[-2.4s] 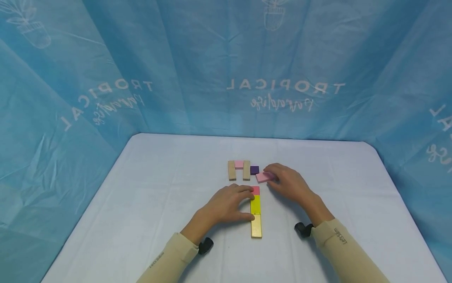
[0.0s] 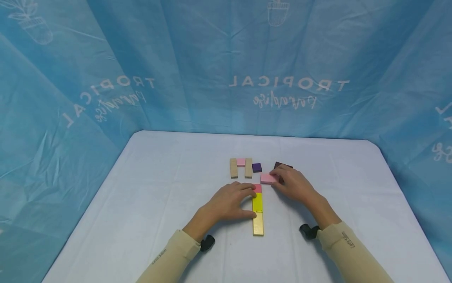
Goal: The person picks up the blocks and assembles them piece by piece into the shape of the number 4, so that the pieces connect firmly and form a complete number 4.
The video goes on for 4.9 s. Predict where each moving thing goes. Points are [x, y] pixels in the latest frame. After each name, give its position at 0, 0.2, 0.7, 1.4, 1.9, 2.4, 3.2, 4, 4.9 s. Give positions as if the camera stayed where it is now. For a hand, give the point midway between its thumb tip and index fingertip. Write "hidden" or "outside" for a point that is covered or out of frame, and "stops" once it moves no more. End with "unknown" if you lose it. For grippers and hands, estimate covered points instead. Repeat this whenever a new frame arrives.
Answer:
pink rectangular block: [269, 178] [270, 179] [271, 183] [272, 189] stops
right hand: [265, 179] [266, 180] [267, 184] [268, 190] stops

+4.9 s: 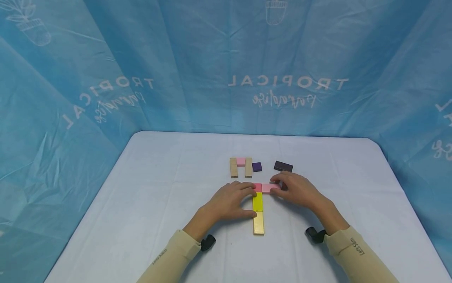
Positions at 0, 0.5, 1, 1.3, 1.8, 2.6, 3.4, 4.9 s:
right hand: [265, 187] [264, 186] [259, 191] [258, 194] [257, 198] [252, 205] stops

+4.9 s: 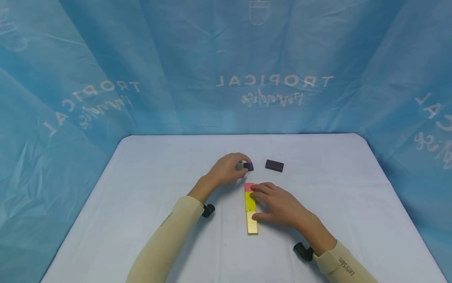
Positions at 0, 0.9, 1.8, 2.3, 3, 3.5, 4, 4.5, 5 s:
dark brown rectangular block: [275, 166] [275, 166] [275, 166] [275, 166] [274, 166] [270, 161] [266, 159] [260, 159] [254, 164]
left hand: [244, 167] [257, 159] [263, 164] [264, 164] [262, 164] [260, 160] [255, 159] [249, 160] [243, 164]

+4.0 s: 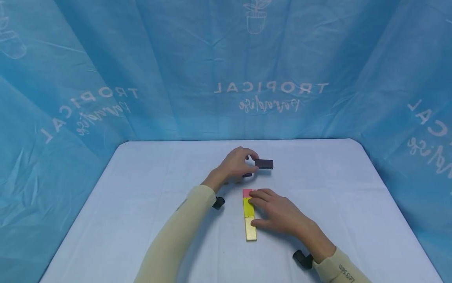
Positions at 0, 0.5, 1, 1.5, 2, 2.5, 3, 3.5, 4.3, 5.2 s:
dark brown rectangular block: [264, 164] [258, 164] [252, 169] [250, 170] [244, 172] [241, 176] [239, 179] [235, 184] [234, 193] [234, 193]
left hand: [253, 164] [247, 165] [241, 169] [239, 172] [234, 173] [230, 177] [229, 180] [224, 185] [223, 192] [224, 194]

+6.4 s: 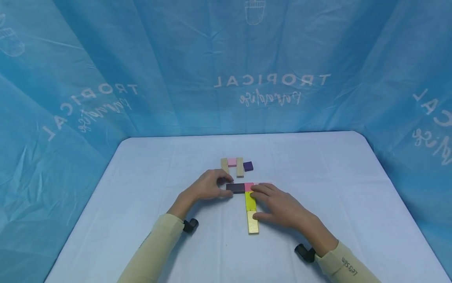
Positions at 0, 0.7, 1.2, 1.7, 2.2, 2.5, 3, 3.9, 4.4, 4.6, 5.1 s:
natural wood rectangular block: [239, 167] [239, 167] [239, 167] [240, 167] [240, 167] [241, 165] [245, 168] [248, 173] [256, 168] stops
left hand: [228, 187] [227, 168] [231, 165] [234, 166] [235, 167] [235, 166] [241, 169] [243, 173] [250, 169] stops

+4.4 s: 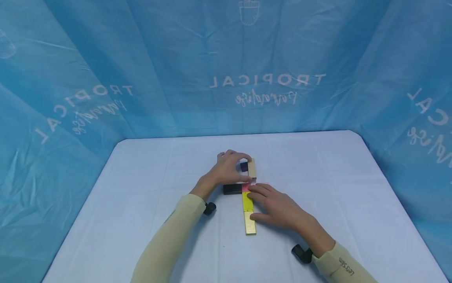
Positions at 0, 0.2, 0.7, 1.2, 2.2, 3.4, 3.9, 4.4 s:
natural wood rectangular block: [252, 168] [252, 168] [254, 169] [250, 170] [245, 173] stops
left hand: [247, 169] [247, 169] [249, 169] [246, 171] [240, 173] stops

